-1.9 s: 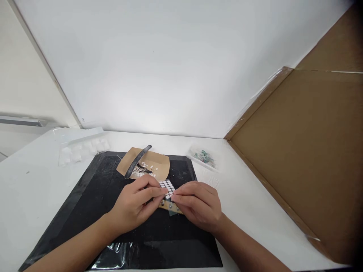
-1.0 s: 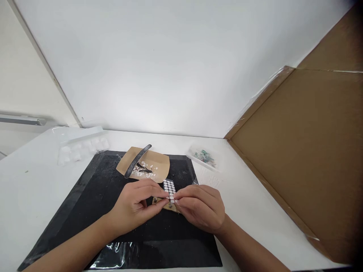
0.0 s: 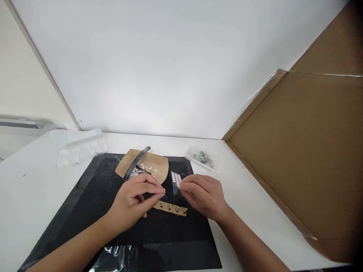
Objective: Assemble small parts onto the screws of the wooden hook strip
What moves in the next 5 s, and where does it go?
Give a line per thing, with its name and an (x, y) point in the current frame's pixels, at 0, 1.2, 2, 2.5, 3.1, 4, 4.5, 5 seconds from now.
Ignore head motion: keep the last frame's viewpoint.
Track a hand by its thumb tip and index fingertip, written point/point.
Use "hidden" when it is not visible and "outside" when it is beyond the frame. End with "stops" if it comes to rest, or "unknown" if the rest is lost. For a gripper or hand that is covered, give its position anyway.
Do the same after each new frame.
clear sheet of white adhesive dots: (177, 181) (187, 180) stops
small white adhesive dot: (164, 193) (166, 195) (172, 181) hidden hidden hidden hidden hidden
left hand: (161, 194)/(166, 195) (166, 195)/(167, 195) (158, 187)/(158, 184) (154, 206)/(156, 201) (153, 209)/(156, 214) stops
right hand: (183, 186)/(182, 189) (167, 195)/(167, 194) (173, 180)/(173, 184) (161, 187)/(160, 189) (157, 199)/(159, 204) (155, 203)/(157, 209) stops

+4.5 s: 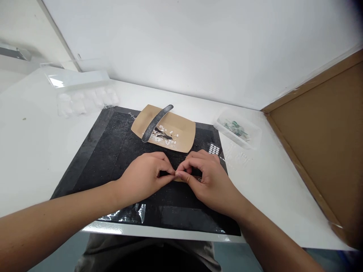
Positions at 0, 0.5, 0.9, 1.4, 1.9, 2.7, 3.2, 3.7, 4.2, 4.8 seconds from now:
small white adhesive dot: hidden hidden hidden (175, 174) (175, 175) (179, 167) (181, 176) (183, 177) (182, 172) (188, 176)
small metal screw-like peg: hidden hidden hidden (175, 176) (174, 177) (178, 168) (186, 177) (186, 180) (189, 176) (194, 177)
left hand: (178, 175)/(178, 179) (176, 175)/(176, 180) (177, 176)/(177, 179) (175, 175)/(177, 179) (171, 175)/(176, 178) (176, 166)/(180, 167) (183, 174)/(183, 175) (188, 182)/(181, 181) (175, 172)/(180, 168) (178, 177)/(189, 177)
right hand: (178, 171)/(179, 176) (178, 172)/(180, 177) (176, 171)/(179, 177) (175, 168)/(177, 172) (189, 152)/(183, 159) (199, 157)/(190, 145) (179, 183)/(177, 179) (180, 189)/(183, 189) (188, 179)/(186, 181) (196, 176)/(190, 179)

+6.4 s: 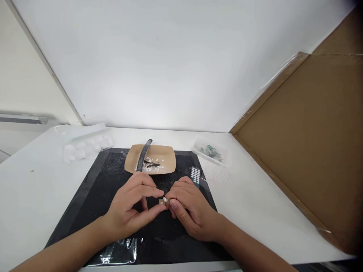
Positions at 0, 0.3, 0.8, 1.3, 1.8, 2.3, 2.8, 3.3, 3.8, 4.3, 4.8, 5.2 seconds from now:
small white adhesive dot: (164, 199) (165, 200) (165, 201) (165, 203) (166, 203) (166, 203) (164, 204) (163, 203) (167, 198) (166, 201) (163, 210) (161, 215)
small metal screw-like peg: (167, 202) (167, 206) (167, 201) (166, 205) (167, 205) (168, 204) (165, 204) (165, 203) (168, 199) (167, 202) (164, 210) (163, 215)
left hand: (161, 205)/(164, 195) (162, 207)/(165, 205) (159, 202)/(167, 199) (159, 204)/(164, 203) (160, 206)/(164, 206) (161, 204)/(166, 203) (159, 206)/(163, 205) (159, 205)/(162, 207) (162, 201)/(164, 201) (162, 206)/(166, 205) (158, 213)/(161, 214) (156, 218)/(154, 220)
right hand: (172, 202)/(170, 210) (170, 206)/(170, 221) (169, 203)/(172, 214) (168, 205)/(175, 218) (168, 203)/(179, 224) (169, 200)/(179, 220) (166, 200)/(177, 220) (165, 199)/(177, 219) (169, 192)/(179, 216) (166, 199)/(177, 218) (165, 213)/(176, 223) (163, 215)/(175, 225)

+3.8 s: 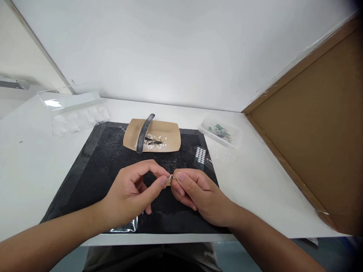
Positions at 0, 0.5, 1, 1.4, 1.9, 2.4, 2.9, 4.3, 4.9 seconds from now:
small white adhesive dot: (171, 177) (169, 180) (165, 188) (163, 193) (164, 194) (171, 192) (173, 194) (169, 181) (170, 178)
small metal screw-like peg: (172, 178) (171, 181) (167, 188) (166, 193) (166, 195) (173, 192) (174, 194) (171, 182) (172, 180)
left hand: (166, 179)/(167, 179) (164, 184)/(170, 184) (160, 191)/(164, 193) (158, 196)/(156, 199) (158, 199)/(155, 202) (169, 195)/(166, 198) (169, 196)/(174, 197) (164, 183)/(170, 178) (162, 186)/(175, 177)
right hand: (174, 171)/(184, 196) (170, 178)/(181, 198) (168, 191)/(180, 201) (166, 194)/(179, 204) (166, 191)/(176, 210) (174, 186)/(180, 210) (176, 191)/(180, 206) (170, 180)/(167, 178) (176, 178)/(171, 180)

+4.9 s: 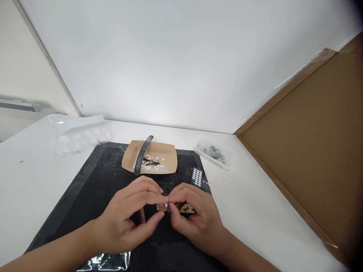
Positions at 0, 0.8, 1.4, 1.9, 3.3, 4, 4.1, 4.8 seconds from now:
small metal screw-like peg: (167, 206) (165, 204) (162, 197) (161, 199) (165, 201) (163, 207) (164, 207) (166, 211)
left hand: (158, 212)/(170, 202) (160, 204)/(171, 201) (158, 200)/(165, 198) (157, 201)/(159, 207) (166, 205)/(162, 208) (159, 208)/(164, 208) (159, 207)/(164, 208) (159, 210)/(167, 213)

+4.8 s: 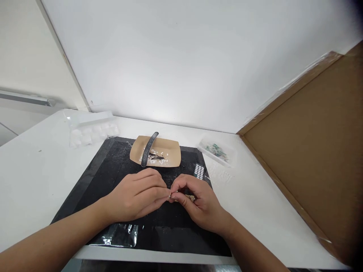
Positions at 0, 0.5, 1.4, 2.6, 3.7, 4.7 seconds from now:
left hand: (165, 196)/(172, 197) (165, 192)/(173, 194) (167, 189)/(172, 190) (160, 192)/(165, 195) stops
right hand: (173, 192)/(173, 197) (176, 191)/(175, 197) (175, 188)/(173, 193) (168, 191)/(168, 197) stops

